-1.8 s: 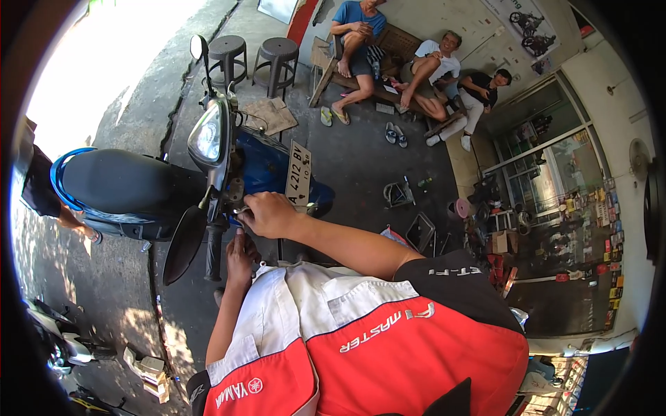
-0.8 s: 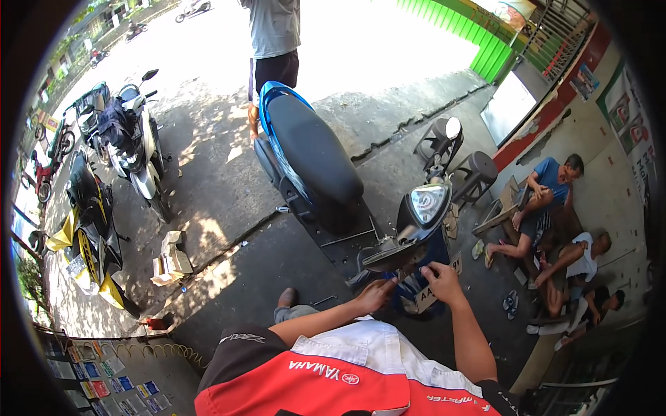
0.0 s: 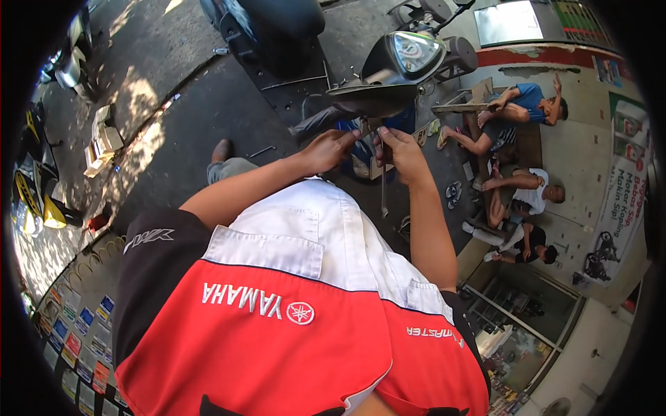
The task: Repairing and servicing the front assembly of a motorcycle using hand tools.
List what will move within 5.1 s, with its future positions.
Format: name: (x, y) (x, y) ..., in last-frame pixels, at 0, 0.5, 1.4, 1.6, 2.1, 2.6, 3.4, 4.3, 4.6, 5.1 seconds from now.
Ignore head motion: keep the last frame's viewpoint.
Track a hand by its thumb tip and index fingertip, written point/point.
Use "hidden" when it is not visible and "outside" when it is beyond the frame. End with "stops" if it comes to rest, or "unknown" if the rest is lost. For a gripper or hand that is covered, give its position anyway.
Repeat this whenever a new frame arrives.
silver combination wrench: (383, 177) (398, 128) (392, 126) (374, 173) (399, 129) (399, 128) (399, 127) (378, 138) (384, 134) (374, 131)
right hand: (381, 127)/(376, 140) (394, 119)/(394, 130) (394, 123)/(388, 129) (380, 127)/(375, 139) (395, 123)/(394, 136) (380, 128)/(382, 141) (394, 121)/(397, 126) (378, 133)/(383, 129) (375, 127)/(383, 132) (372, 130)/(380, 127)

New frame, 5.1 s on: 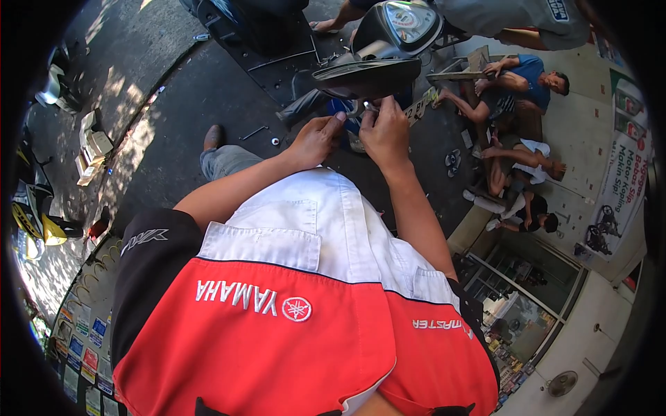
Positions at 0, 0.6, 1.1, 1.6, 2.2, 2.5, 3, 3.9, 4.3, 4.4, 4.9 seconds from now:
silver combination wrench: (370, 107) (362, 110) (362, 107) (363, 100) (372, 111) (375, 110) (380, 114) (409, 115) (406, 168) (398, 176) (304, 176)
silver brake lever: (342, 115) (346, 115) (348, 114) (350, 116) (348, 116) (348, 116) (348, 116) (348, 117) (359, 153) (352, 135) (285, 140)
small pivot bolt: hidden hidden hidden hidden hidden hidden hidden (385, 107) (386, 159) (377, 165) (283, 148)
left hand: (344, 112)/(333, 137) (344, 113)/(334, 135) (342, 111)/(333, 135) (345, 112)/(333, 135) (346, 112)/(337, 134) (348, 114)/(338, 136) (348, 112)/(340, 137) (348, 112)/(339, 140) (359, 149)/(344, 168) (352, 137)/(345, 157) (290, 143)/(293, 156)
right hand: (368, 106)/(376, 103) (371, 105)/(379, 106) (372, 111)/(380, 111) (369, 104)/(380, 107) (373, 106)/(382, 109) (372, 106)/(382, 106) (376, 113)/(383, 104) (393, 108)/(398, 111) (393, 161)/(394, 164) (385, 166)/(385, 168) (278, 156)/(284, 146)

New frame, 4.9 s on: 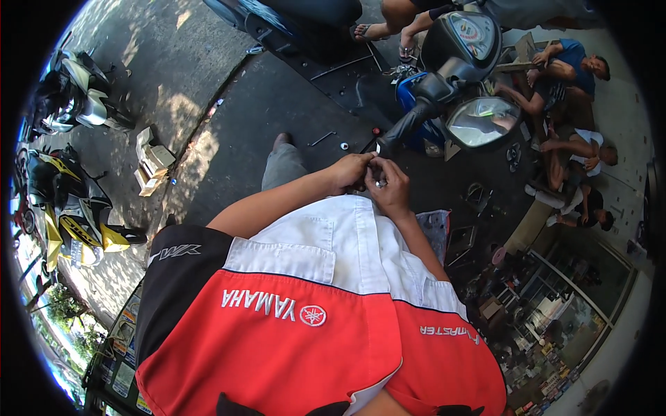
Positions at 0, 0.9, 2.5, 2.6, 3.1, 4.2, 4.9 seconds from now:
silver combination wrench: (381, 182) hidden hidden hidden (361, 94) hidden hidden
silver brake lever: (374, 155) hidden (350, 86) (346, 83) (346, 83) (346, 83) hidden
left hand: (376, 157)/(379, 169) (322, 166)/(320, 159) (338, 85)/(344, 84) (335, 79)/(344, 76) (224, 97)/(233, 88) (328, 154)/(330, 148) (380, 184)/(379, 184)
right hand: (368, 171)/(372, 161) (373, 240)/(373, 240) (247, 215)/(244, 216) (249, 207)/(246, 208) (273, 205)/(279, 208) (285, 286)/(289, 283) (439, 285)/(439, 286)

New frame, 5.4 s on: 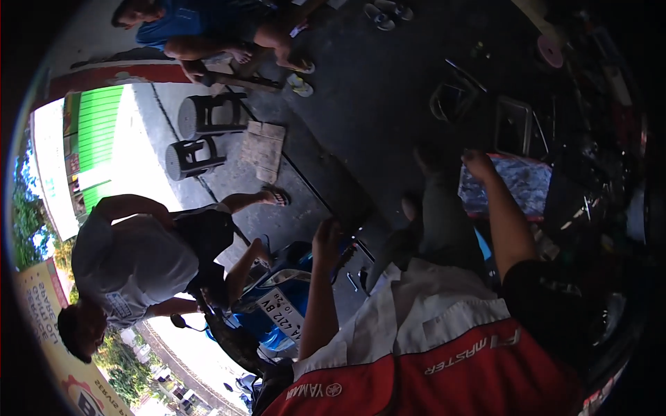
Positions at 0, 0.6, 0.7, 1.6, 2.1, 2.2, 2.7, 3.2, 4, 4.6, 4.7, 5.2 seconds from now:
thin metal rod: hidden (441, 62) (442, 62) (441, 107) (434, 177) (397, 193) (396, 265) (392, 323) (296, 376) (289, 374) stops
left hand: (337, 229)/(338, 225) (371, 201)/(372, 207) (374, 198)/(376, 204) (401, 232)/(402, 234) (411, 340)/(413, 340) (398, 334)/(398, 334) (378, 368)/(381, 365) (300, 383)/(300, 379) (271, 356)/(260, 352) (268, 361)/(265, 359) stops
right hand: (462, 157)/(465, 155) (442, 66)/(445, 68) (442, 61)/(446, 64) (456, 109)/(452, 106) (450, 170)/(449, 170) (413, 190)/(411, 188) (359, 249)/(368, 252) (407, 329)/(407, 325) (309, 381)/(304, 377) (298, 378)/(294, 374) stops

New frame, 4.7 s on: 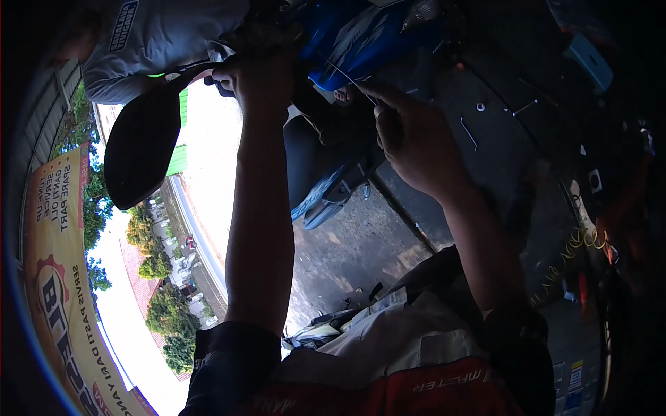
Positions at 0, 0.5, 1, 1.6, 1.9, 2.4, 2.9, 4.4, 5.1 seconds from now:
thin metal rod: (351, 80) (350, 83) (348, 68) (346, 30) hidden hidden hidden hidden hidden
scooter handlebar with speedometer and mirrors: (248, 38) (248, 38) (248, 38) (248, 38) (248, 38) (242, 51) (246, 58) (241, 57) (241, 57)
left hand: (297, 53)/(293, 37) (288, 51)/(295, 36) (287, 62)/(286, 48) (282, 72)/(280, 60) (278, 66)/(240, 60) (273, 60)/(245, 63) (231, 26)/(231, 21) (274, 49)/(275, 47) (266, 51)/(251, 56)
right hand: (379, 119)/(368, 95) (381, 112)/(369, 92) (389, 100)/(378, 82) (384, 29)/(372, 20) (331, 12)/(329, 12) (324, 44)/(333, 40) (328, 44)/(351, 48) (314, 38)/(322, 31) (333, 53)/(342, 56)

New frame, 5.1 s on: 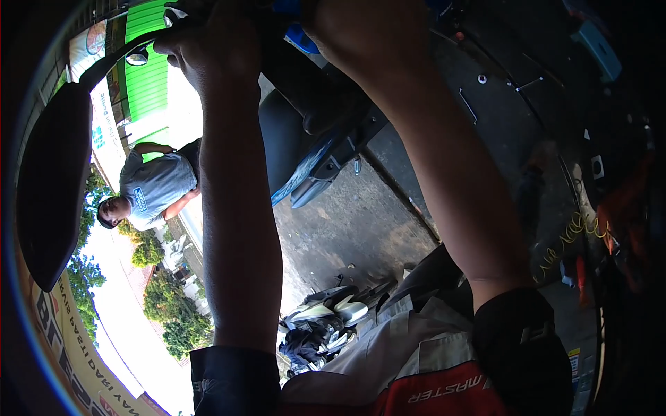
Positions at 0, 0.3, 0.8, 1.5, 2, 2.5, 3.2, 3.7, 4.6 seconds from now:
left hand: outside/(209, 7) outside/(221, 4) outside/(215, 7) outside (232, 4)/(233, 0) (241, 8)/outside (234, 9)/(226, 3) (235, 15)/(217, 7) (247, 9)/(202, 13)
right hand: outside outside outside outside outside outside outside (289, 0)/outside (484, 188)/(481, 191)

